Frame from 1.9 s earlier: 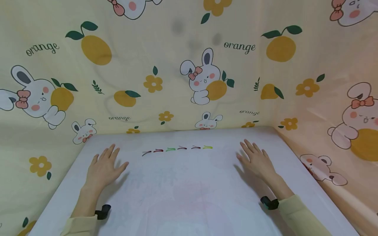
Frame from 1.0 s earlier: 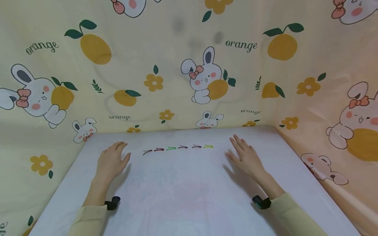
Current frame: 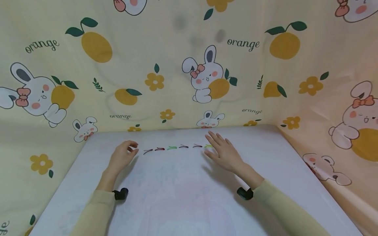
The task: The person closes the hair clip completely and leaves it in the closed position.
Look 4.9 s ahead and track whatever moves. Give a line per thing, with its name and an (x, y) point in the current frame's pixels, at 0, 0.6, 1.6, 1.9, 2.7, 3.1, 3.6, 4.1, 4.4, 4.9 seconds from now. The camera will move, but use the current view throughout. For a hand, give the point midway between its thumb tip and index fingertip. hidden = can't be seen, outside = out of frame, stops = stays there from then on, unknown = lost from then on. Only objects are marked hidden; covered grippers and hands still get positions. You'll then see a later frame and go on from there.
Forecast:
dark red snap hair clip: (148, 151) (148, 151) (148, 151) (148, 151) (148, 151) (149, 149) (153, 149) (159, 148) (164, 146) (174, 142)
left hand: (141, 147) (146, 149) (148, 153) (148, 153) (148, 153) (149, 152) (153, 151) (159, 150) (164, 148) (173, 143)

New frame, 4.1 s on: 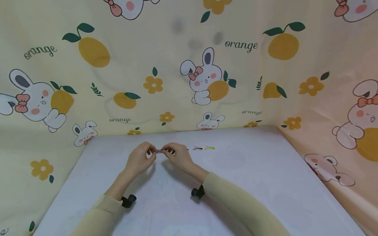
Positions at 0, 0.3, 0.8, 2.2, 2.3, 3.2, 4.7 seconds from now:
dark red snap hair clip: (159, 151) (163, 149) (173, 145) (186, 149) stops
left hand: (158, 152) (163, 151) (172, 146) (186, 151) stops
right hand: (166, 150) (171, 148) (181, 146) (194, 149) stops

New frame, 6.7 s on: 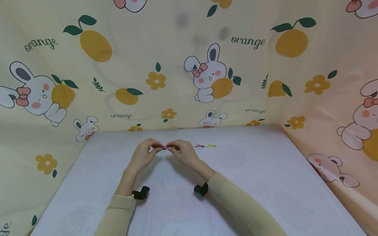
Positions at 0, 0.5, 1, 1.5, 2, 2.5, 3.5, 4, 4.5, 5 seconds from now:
dark red snap hair clip: (165, 147) (158, 152) (156, 157) (155, 159) stops
left hand: (166, 147) (159, 152) (157, 157) (156, 159) (156, 160) (156, 160) (158, 146) (161, 149) stops
right hand: (171, 147) (165, 152) (163, 157) (161, 159) (161, 160) (161, 159) (171, 144) (168, 142) (168, 146) (166, 148)

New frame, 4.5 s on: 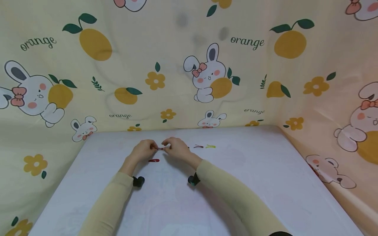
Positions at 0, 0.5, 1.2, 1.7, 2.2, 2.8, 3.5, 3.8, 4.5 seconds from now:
red snap hair clip: (160, 149) (160, 148) (162, 145) (167, 140) (176, 139) (184, 141) (186, 144) stops
left hand: (160, 150) (160, 149) (162, 146) (167, 140) (179, 138) (185, 141) (186, 144) stops
right hand: (167, 147) (165, 148) (166, 145) (172, 141) (183, 139) (192, 141) (193, 144) stops

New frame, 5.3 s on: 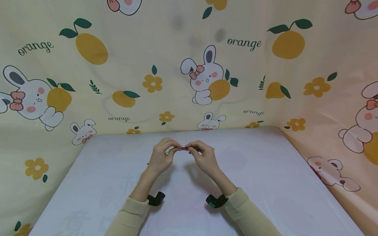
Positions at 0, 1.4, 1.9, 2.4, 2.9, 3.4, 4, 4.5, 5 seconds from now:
red snap hair clip: (183, 149) (183, 148) (182, 147) (177, 148) (172, 149) (168, 156) (166, 160) stops
left hand: (183, 148) (184, 147) (183, 148) (178, 149) (173, 150) (169, 156) (167, 161) stops
right hand: (191, 148) (191, 147) (188, 147) (183, 148) (178, 150) (175, 156) (173, 161) stops

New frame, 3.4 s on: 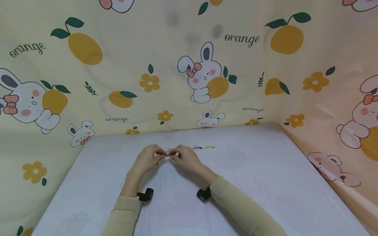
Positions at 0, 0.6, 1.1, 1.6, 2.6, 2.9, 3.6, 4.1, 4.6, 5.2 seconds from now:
left hand: (169, 156) (167, 161) (166, 162) (166, 163) (167, 159) (168, 152) (171, 149) (171, 150) (171, 150) (172, 146)
right hand: (174, 155) (172, 161) (172, 162) (171, 162) (174, 158) (176, 154) (178, 147) stops

